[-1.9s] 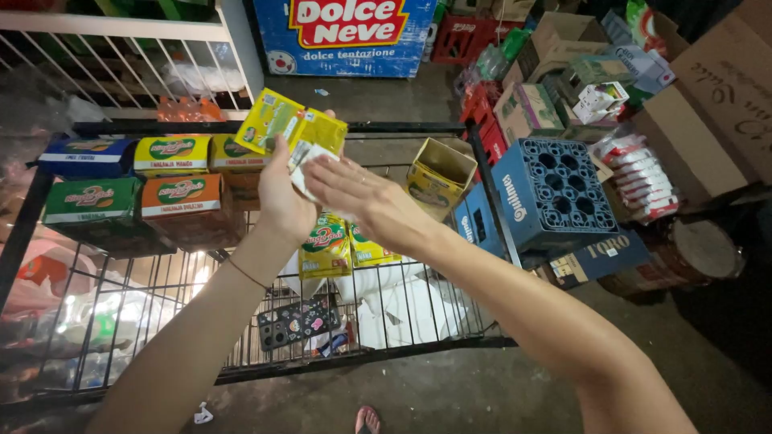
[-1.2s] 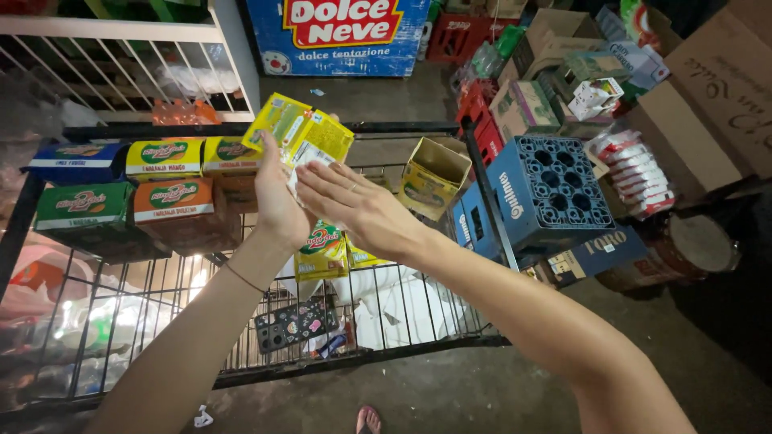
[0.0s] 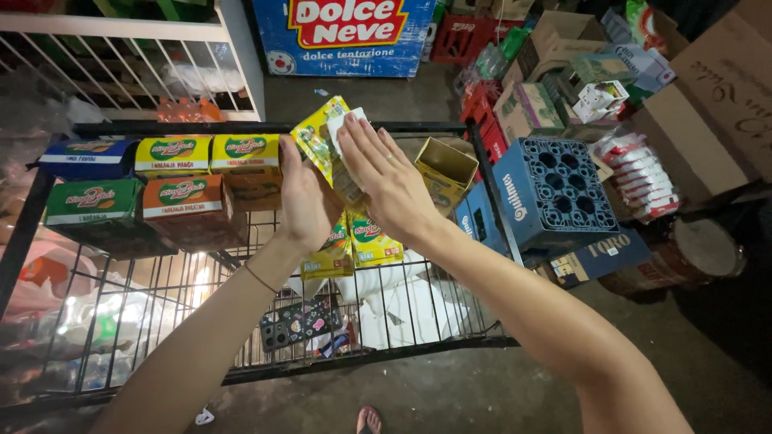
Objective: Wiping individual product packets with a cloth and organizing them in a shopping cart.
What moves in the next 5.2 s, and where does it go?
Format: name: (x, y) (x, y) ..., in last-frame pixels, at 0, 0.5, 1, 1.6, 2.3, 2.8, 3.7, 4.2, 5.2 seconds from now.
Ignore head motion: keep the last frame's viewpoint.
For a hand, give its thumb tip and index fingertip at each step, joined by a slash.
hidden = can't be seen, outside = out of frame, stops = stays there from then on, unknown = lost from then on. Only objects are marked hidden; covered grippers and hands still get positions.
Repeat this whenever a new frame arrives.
white wiping cloth: (349, 130) (324, 154) (351, 137) (405, 150) (395, 136) (315, 163) (318, 157) (320, 156) (331, 145)
yellow drink powder packet: (330, 147) (358, 150) (333, 143) (359, 143) (325, 145) (292, 129) (308, 129) (336, 142) (352, 178)
left hand: (281, 131)/(331, 117) (292, 146)/(367, 140) (291, 138)/(343, 118) (344, 147)/(318, 114) (332, 140)/(335, 148) (277, 126)/(312, 108) (259, 132)/(329, 104) (280, 141)/(356, 118) (287, 149)/(359, 144)
right hand: (364, 173)/(337, 132) (361, 189)/(312, 159) (369, 179)/(349, 129) (376, 150)/(372, 144) (378, 143)/(382, 136) (350, 193)/(304, 175) (341, 191)/(306, 165) (342, 192)/(303, 166) (371, 176)/(319, 151)

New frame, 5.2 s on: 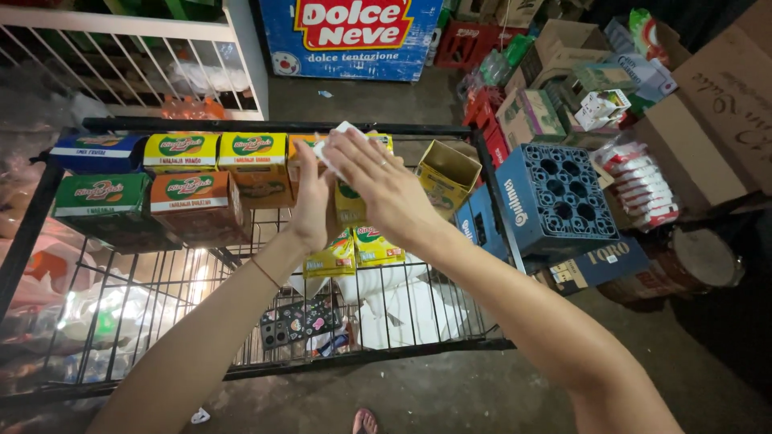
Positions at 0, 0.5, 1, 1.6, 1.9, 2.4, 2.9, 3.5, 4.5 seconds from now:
white wiping cloth: (338, 145) (380, 127) (362, 131) (343, 134) (341, 136) (358, 159) (358, 160) (361, 150) (388, 128)
yellow drink powder packet: (358, 178) (355, 170) (361, 178) (379, 147) (402, 151) (452, 155) hidden hidden hidden
left hand: (295, 148)/(365, 144) (347, 167)/(339, 160) (356, 146)/(345, 162) (376, 160)/(372, 159) (375, 162)/(371, 146) (360, 160)/(368, 144) (357, 158)/(370, 142) (361, 172)/(360, 134) (303, 240)/(309, 194)
right hand: (377, 176)/(326, 151) (417, 164)/(380, 118) (395, 144)/(375, 147) (400, 130)/(408, 118) (392, 159)/(403, 140) (458, 156)/(450, 148) (411, 171)/(428, 190) (372, 183)/(391, 171) (397, 148)/(384, 137)

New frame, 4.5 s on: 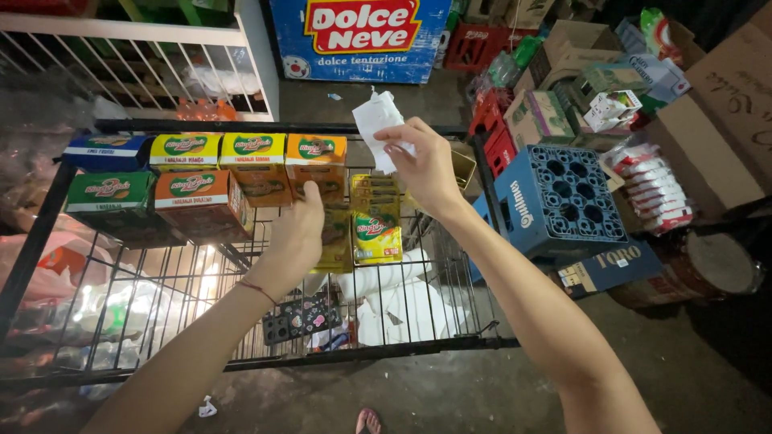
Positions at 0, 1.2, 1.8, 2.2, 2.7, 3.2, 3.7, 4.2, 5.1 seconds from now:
white wiping cloth: (380, 128) (406, 115) (367, 132) (357, 156) (320, 160) (339, 136) (337, 135) (324, 157) (325, 149)
yellow drink powder packet: (330, 241) (370, 118) (331, 147) (317, 140) (303, 130) (305, 131) (309, 129) (330, 127) (354, 143)
left hand: (300, 238)/(307, 193) (350, 130)/(343, 122) (321, 134)/(329, 140) (292, 128)/(326, 122) (288, 128)/(321, 118) (292, 118)/(324, 114) (307, 113)/(343, 117) (279, 122)/(354, 124) (289, 135)/(355, 122)
right hand: (390, 147)/(376, 137) (389, 135)/(388, 131) (369, 151)/(363, 150) (374, 166)/(350, 153) (353, 180)/(312, 161) (366, 168)/(339, 138) (364, 162)/(339, 131) (323, 202)/(320, 153) (318, 228)/(319, 148)

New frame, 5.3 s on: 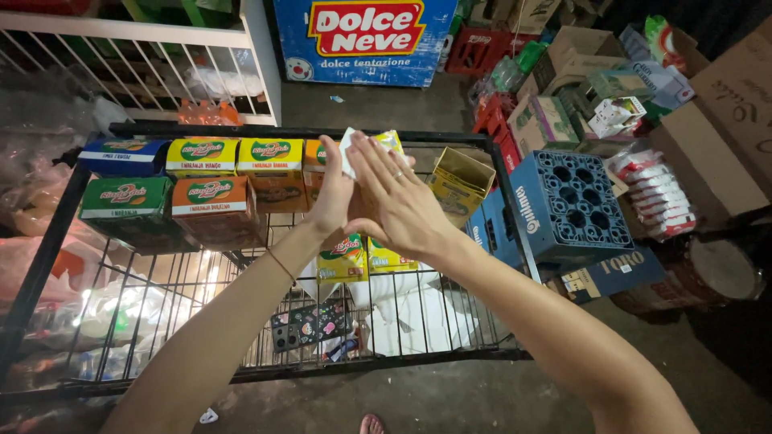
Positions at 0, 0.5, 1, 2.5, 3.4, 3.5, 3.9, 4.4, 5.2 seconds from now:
white wiping cloth: (352, 152) (375, 139) (424, 142) (359, 148) (370, 134) (373, 132) (348, 153) (345, 166) (380, 128)
yellow drink powder packet: (384, 152) (365, 156) (390, 133) (326, 128) (351, 129) (355, 132) (365, 125) (360, 138) (377, 172)
left hand: (324, 139)/(391, 140) (331, 129)/(386, 130) (387, 154)/(340, 115) (307, 121)/(328, 120) (311, 123)/(357, 123) (316, 126)/(363, 121) (308, 143)/(376, 127) (304, 142)/(348, 120) (396, 168)/(389, 145)
right hand: (338, 233)/(348, 147) (345, 212)/(377, 138) (406, 154)/(398, 155) (390, 179)/(357, 145) (393, 168)/(371, 129) (394, 170)/(373, 129) (375, 185)/(350, 147) (364, 192)/(335, 162) (407, 170)/(383, 123)

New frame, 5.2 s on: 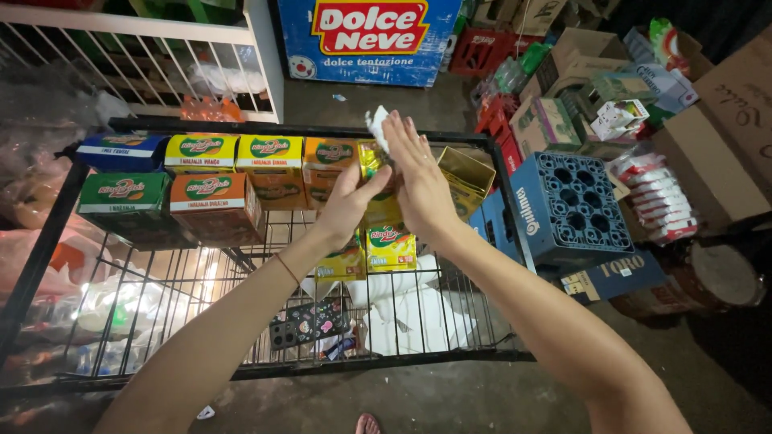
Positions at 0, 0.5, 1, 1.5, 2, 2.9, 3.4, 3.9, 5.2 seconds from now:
white wiping cloth: (380, 127) (416, 122) (387, 125) (354, 121) (366, 127) (357, 139) (358, 138) (359, 137) (436, 131)
yellow drink powder packet: (376, 171) (380, 169) (382, 168) (388, 146) (389, 162) (472, 164) hidden hidden hidden
left hand: (395, 167)/(389, 144) (366, 150)/(362, 144) (372, 150)/(369, 147) (370, 138)/(363, 140) (376, 150)/(375, 144) (343, 133)/(353, 119) (344, 132)/(354, 119) (346, 134)/(355, 118) (398, 265)/(409, 248)
right hand: (407, 169)/(383, 121) (436, 138)/(443, 91) (405, 147)/(404, 147) (415, 149)/(430, 120) (397, 174)/(405, 160) (472, 159)/(464, 144) (447, 191)/(442, 181) (435, 171)/(444, 172) (431, 136)/(427, 108)

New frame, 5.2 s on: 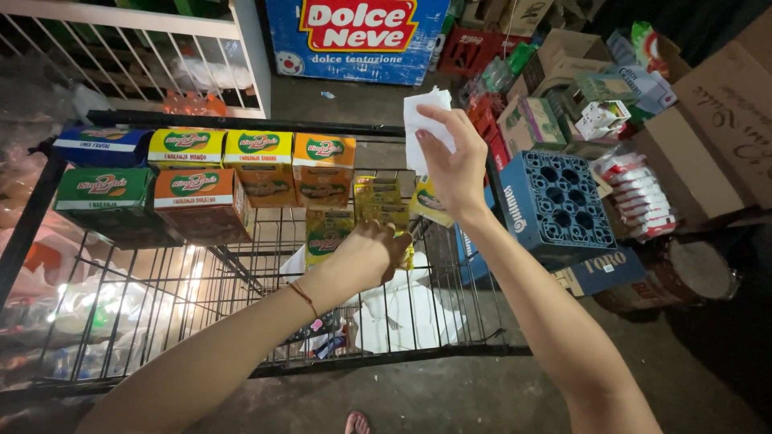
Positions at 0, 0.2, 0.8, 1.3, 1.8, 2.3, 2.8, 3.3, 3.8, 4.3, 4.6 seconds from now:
white wiping cloth: (427, 127) (425, 126) (404, 124) (412, 117) (390, 136) (348, 164) (372, 123) (348, 146) (363, 133) (363, 128) (348, 141)
yellow drink powder packet: (387, 240) (387, 238) (366, 141) (382, 159) (335, 134) (312, 126) (317, 130) (332, 121) (344, 128) (351, 144) (362, 142)
left hand: (388, 262)/(399, 245) (376, 250)/(383, 250) (353, 138)/(364, 128) (382, 168)/(381, 173) (356, 129)/(335, 133) (299, 131)/(322, 120) (312, 123)/(329, 114) (278, 122)/(344, 100) (295, 127)/(367, 118) (293, 133)/(352, 125) (296, 136)/(374, 133)
right hand: (422, 132)/(418, 103) (422, 134)/(417, 105) (384, 148)/(388, 154) (400, 136)/(400, 127) (401, 145)/(390, 131) (349, 197)/(317, 186) (388, 161)/(355, 132) (361, 188)/(322, 167) (373, 185)/(335, 152) (375, 172)/(345, 135) (361, 187)/(328, 154)

